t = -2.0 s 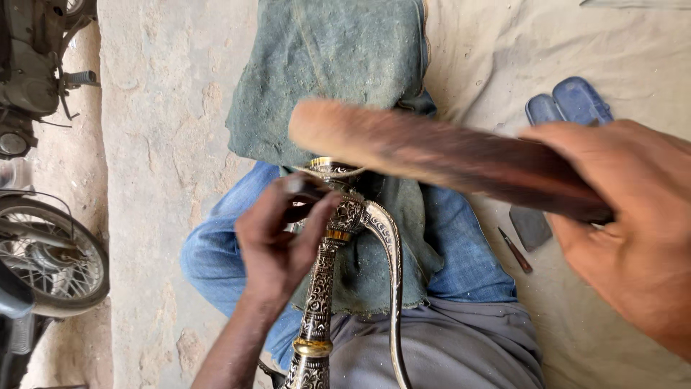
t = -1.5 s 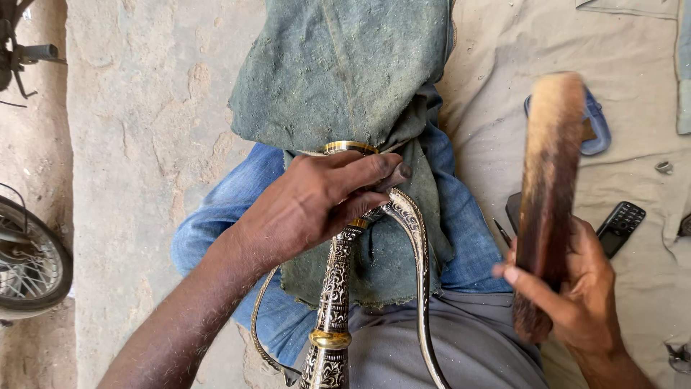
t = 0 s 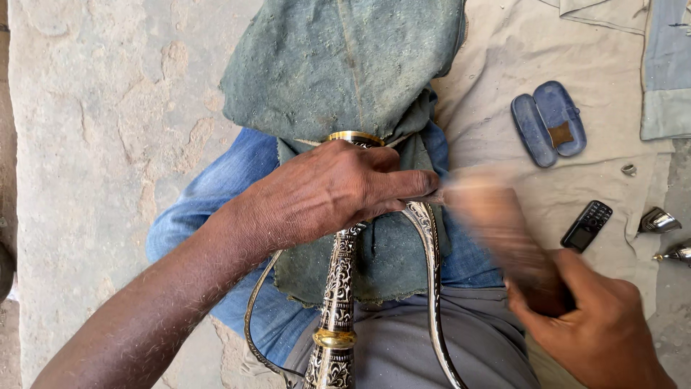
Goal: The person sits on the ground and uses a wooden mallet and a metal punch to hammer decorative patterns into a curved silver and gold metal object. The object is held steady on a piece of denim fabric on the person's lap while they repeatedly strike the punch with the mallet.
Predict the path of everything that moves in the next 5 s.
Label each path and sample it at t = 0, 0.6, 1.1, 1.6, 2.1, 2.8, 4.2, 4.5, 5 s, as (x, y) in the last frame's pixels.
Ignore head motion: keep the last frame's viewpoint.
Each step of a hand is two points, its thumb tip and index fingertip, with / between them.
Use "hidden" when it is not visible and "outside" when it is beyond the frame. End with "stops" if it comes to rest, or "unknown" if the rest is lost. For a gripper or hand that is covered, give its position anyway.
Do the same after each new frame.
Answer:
wooden mallet stick: (513, 243) (604, 274) (540, 252) (597, 290) (597, 292) (499, 257) (578, 270) (495, 244) (600, 189)
metal punch: (421, 198) (419, 203) (424, 205) (425, 205) (429, 202) (431, 203) (437, 207) (374, 98) (484, 153)
engraved silver and gold ewer: (345, 257) (332, 254) (338, 254) (339, 251) (342, 246) (346, 246) (347, 250) (380, 240) (418, 238)
left hand: (406, 214)/(443, 181) (400, 193)/(437, 180) (396, 190)/(443, 186) (399, 194)/(443, 185) (404, 181)/(452, 187) (411, 187)/(453, 189) (417, 200)/(458, 194) (386, 142)/(390, 117) (469, 178)/(489, 138)
right hand: (507, 292)/(532, 269) (506, 290)/(538, 262) (493, 288)/(516, 268) (503, 289)/(521, 280) (506, 282)/(528, 271) (488, 292)/(509, 276) (482, 285)/(504, 276) (474, 264)/(479, 251) (537, 255)/(545, 231)

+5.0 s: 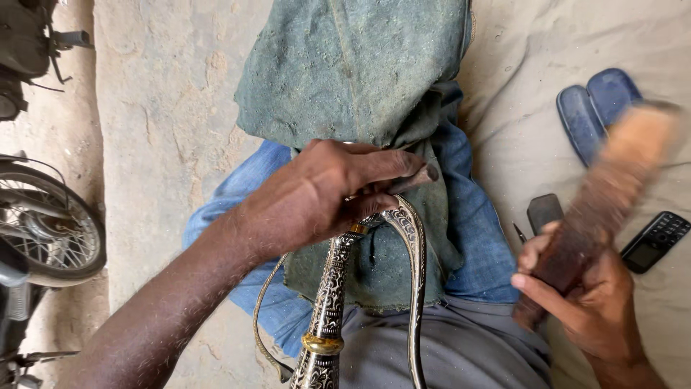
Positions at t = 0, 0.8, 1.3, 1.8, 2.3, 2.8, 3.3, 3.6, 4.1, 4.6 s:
wooden mallet stick: (594, 211) (508, 208) (516, 185) (531, 165) (670, 141) (677, 126) (645, 120) (635, 117) (538, 169) (621, 189)
metal punch: (410, 180) (417, 190) (419, 175) (418, 173) (415, 168) (411, 169) (396, 177) (392, 179) (391, 182) (310, 187)
engraved silver and gold ewer: (338, 263) (344, 264) (348, 264) (349, 266) (346, 268) (342, 272) (324, 277) (318, 276) stops
left hand: (395, 206)/(416, 165) (411, 203)/(438, 169) (408, 203)/(437, 160) (408, 195)/(433, 153) (404, 195)/(425, 149) (401, 198)/(424, 146) (385, 202)/(409, 154) (381, 203)/(401, 158) (378, 202)/(400, 163) (336, 204)/(312, 185)
right hand: (516, 279)/(527, 254) (537, 246)/(551, 214) (552, 232)/(561, 192) (559, 221)/(566, 191) (572, 205)/(583, 182) (577, 200)/(595, 166) (566, 206)/(587, 169) (553, 206)/(558, 173) (560, 216)/(563, 180) (521, 246)/(539, 232)

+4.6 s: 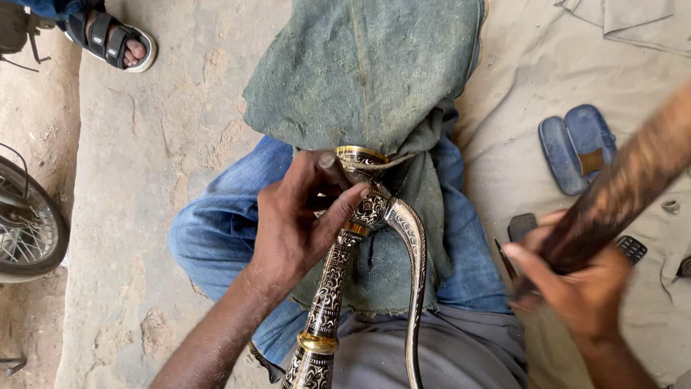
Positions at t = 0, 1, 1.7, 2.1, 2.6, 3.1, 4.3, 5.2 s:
wooden mallet stick: (610, 200) (418, 128) (466, 76) (458, 110) (482, 109) (643, 97) (572, 94) (533, 188)
metal punch: (337, 174) (331, 181) (332, 180) (335, 179) (338, 183) (331, 188) (308, 184) (412, 172)
engraved silver and gold ewer: (337, 265) (310, 287) (304, 284) (306, 283) (305, 283) (313, 284) (319, 284) (338, 264)
left hand: (361, 192)/(338, 173) (348, 199)/(325, 184) (345, 198)/(328, 172) (348, 198)/(331, 163) (349, 198)/(335, 167) (349, 203)/(327, 183) (349, 203)/(326, 177) (407, 194)/(426, 152)
right hand: (518, 250)/(535, 237) (553, 190)/(542, 126) (551, 180)/(531, 119) (560, 183)/(543, 129) (564, 185)/(557, 131) (576, 186)/(591, 142) (587, 183)/(599, 138) (533, 266)/(555, 224)

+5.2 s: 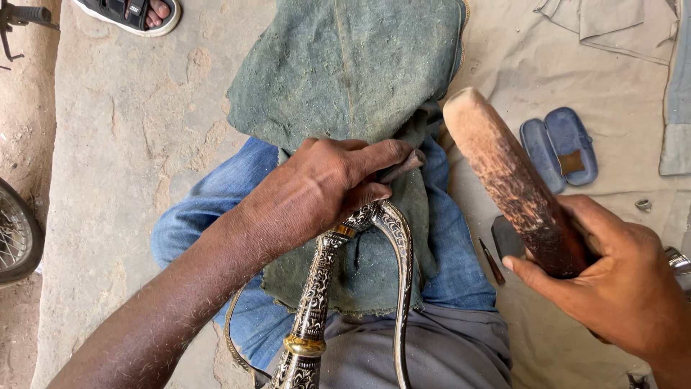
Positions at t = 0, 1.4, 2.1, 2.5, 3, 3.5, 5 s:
wooden mallet stick: (516, 186) (521, 179) (477, 253) (365, 288) (365, 288) (365, 288) (511, 239)
metal punch: (397, 170) (390, 163) (256, 176) (258, 245) (236, 302) (252, 292) (369, 181)
engraved silver and gold ewer: (323, 265) (321, 269) (307, 238) (307, 238) (307, 238) (307, 238) (318, 271)
left hand: (393, 192)/(411, 149) (382, 197)/(388, 151) (295, 211)/(271, 168) (246, 238)/(277, 231) (219, 293)/(248, 282) (233, 282)/(261, 269) (368, 212)/(383, 177)
right hand: (518, 264)/(538, 222) (522, 251)/(544, 220) (468, 275)/(484, 229) (334, 359)/(358, 307) (315, 361)/(324, 324) (317, 354)/(332, 315) (499, 280)/(490, 227)

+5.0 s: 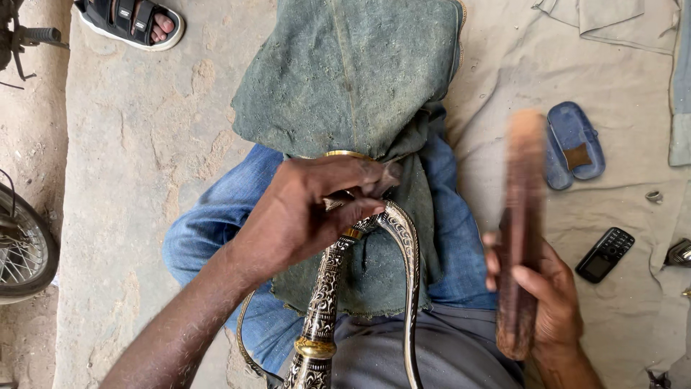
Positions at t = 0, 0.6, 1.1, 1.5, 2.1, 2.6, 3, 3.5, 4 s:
wooden mallet stick: (521, 232) (598, 215) (603, 217) (561, 214) (596, 189) (518, 206) (473, 219) (450, 196) (455, 152)
metal punch: (378, 180) (421, 181) (436, 194) (440, 199) (375, 187) (390, 210) (377, 223) (376, 219) (392, 202)
engraved silver and gold ewer: (331, 270) (342, 257) (351, 261) (350, 265) (354, 272) (368, 303) (366, 305) (363, 301) (360, 292)
left hand: (378, 211)/(391, 175) (413, 201)/(437, 168) (423, 208)/(455, 182) (421, 197)/(458, 182) (384, 210)/(371, 175) (397, 226)/(388, 189) (397, 222)/(393, 201) (393, 225)/(392, 191) (392, 227)/(397, 189)
right hand: (511, 275)/(500, 222) (510, 259)/(524, 242) (529, 254)/(545, 228) (518, 269)/(531, 239) (555, 259)/(577, 214) (549, 260)/(585, 231) (542, 265)/(567, 240) (528, 255)/(557, 232) (517, 254)/(542, 222)

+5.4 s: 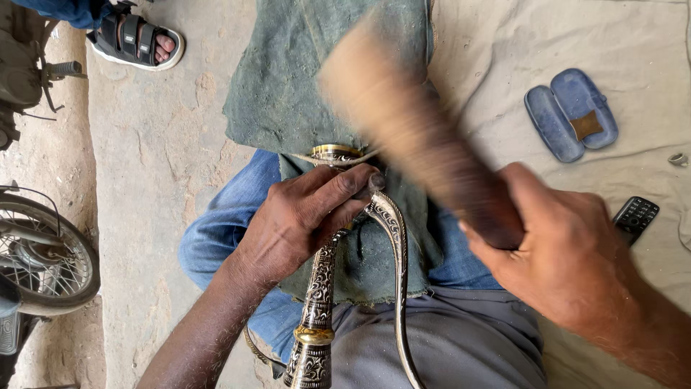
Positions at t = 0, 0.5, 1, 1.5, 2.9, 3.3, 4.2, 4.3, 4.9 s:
wooden mallet stick: (430, 146) (402, 178) (573, 163) (489, 180) hidden (557, 149) (428, 211) (409, 182) (580, 102)
metal punch: (370, 187) (359, 194) (379, 169) (382, 170) (372, 191) (316, 187) hidden hidden (336, 189)
engraved silver and gold ewer: (324, 265) (321, 264) (325, 255) (327, 247) (303, 280) (311, 269) (324, 287) (324, 290) (320, 284)
left hand: (361, 210)/(369, 176) (361, 211)/(372, 174) (373, 194)/(388, 148) (377, 191)/(392, 154) (361, 211)/(379, 170) (335, 208)/(321, 185) (344, 220)/(330, 205) (343, 218)/(326, 200) (352, 212)/(337, 181)
right hand: (463, 238)/(485, 206) (454, 233)/(484, 204) (493, 251)/(508, 223) (532, 220)/(542, 191) (503, 234)/(511, 207) (523, 232)/(530, 205) (536, 206)/(523, 163) (534, 206)/(520, 157) (550, 203)/(558, 155)

